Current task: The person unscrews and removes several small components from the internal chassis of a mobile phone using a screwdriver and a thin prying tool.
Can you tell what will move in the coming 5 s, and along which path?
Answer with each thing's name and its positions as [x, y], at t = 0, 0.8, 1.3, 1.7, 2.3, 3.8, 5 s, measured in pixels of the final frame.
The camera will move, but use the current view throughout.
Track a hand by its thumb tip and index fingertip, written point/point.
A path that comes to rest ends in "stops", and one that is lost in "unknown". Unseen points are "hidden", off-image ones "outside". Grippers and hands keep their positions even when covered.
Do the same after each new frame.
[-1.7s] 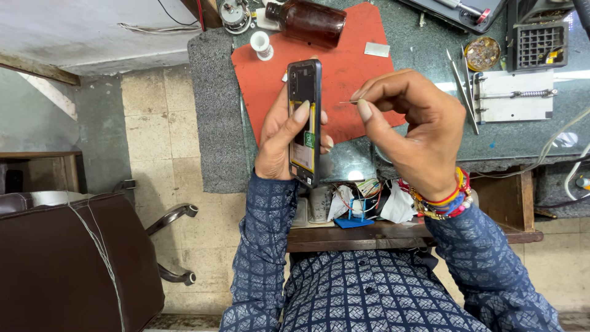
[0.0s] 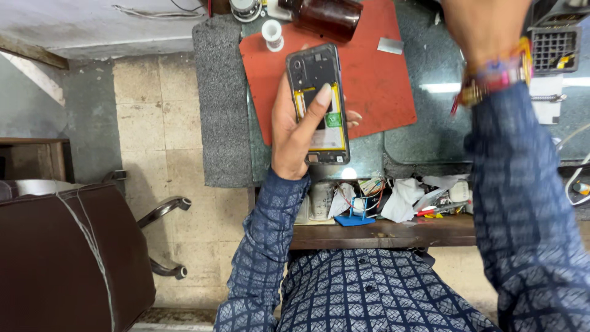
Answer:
black smartphone with exposed battery: [318, 104] [321, 103] [335, 113] [336, 121] [337, 121] [327, 118] [357, 70]
black plastic phone midframe: [318, 104] [321, 103] [335, 113] [336, 121] [337, 121] [327, 118] [364, 69]
left hand: [326, 94]/[316, 62] [329, 96]/[307, 53] [347, 104]/[317, 45] [350, 113]/[326, 51] [350, 117]/[329, 55] [331, 115]/[308, 47] [378, 77]/[335, 5]

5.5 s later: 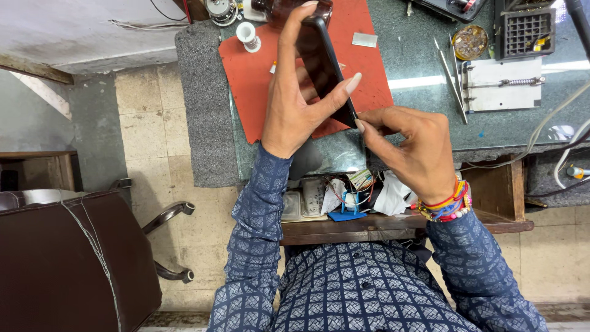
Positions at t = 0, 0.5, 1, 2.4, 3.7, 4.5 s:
black smartphone with exposed battery: [326, 72] [330, 75] [330, 78] [365, 102] [340, 90] [385, 110]
black plastic phone midframe: [335, 71] [340, 74] [341, 77] [375, 94] [347, 80] [393, 105]
left hand: [354, 86]/[304, 17] [359, 91]/[314, 22] [358, 95]/[317, 27] [382, 128]/[377, 79] [365, 117]/[330, 45] [381, 126]/[387, 66]
right hand: [363, 127]/[362, 116] [363, 126]/[363, 117] [359, 128]/[363, 123] [399, 71]/[400, 84] [378, 105]/[371, 88] [409, 111]/[404, 87]

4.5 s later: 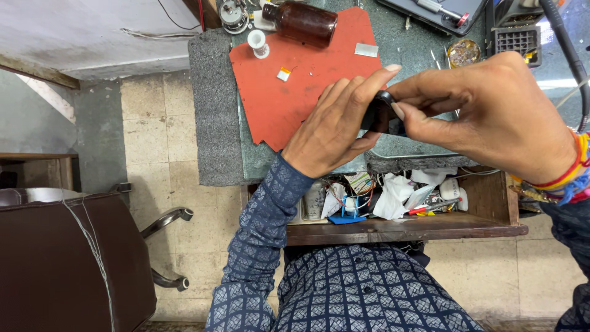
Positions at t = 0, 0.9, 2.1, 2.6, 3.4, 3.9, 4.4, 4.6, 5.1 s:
black smartphone with exposed battery: [383, 113] [321, 87] [349, 90] [355, 98] [382, 104] [389, 113] [391, 116] [367, 103] [320, 97]
black plastic phone midframe: [389, 109] [323, 86] [357, 90] [366, 94] [388, 99] [397, 111] [408, 113] [379, 96] [329, 92]
left hand: [379, 130]/[383, 72] [330, 85]/[293, 34] [354, 117]/[340, 48] [374, 130]/[358, 66] [365, 115]/[372, 59] [365, 124]/[384, 78] [371, 120]/[390, 96] [358, 116]/[347, 68] [341, 127]/[271, 54]
right hand: [404, 114]/[399, 92] [357, 133]/[363, 126] [366, 122]/[370, 106] [371, 99]/[377, 75] [403, 100]/[405, 86] [405, 105]/[411, 94] [425, 102]/[428, 95] [396, 98]/[391, 82] [344, 148]/[346, 61]

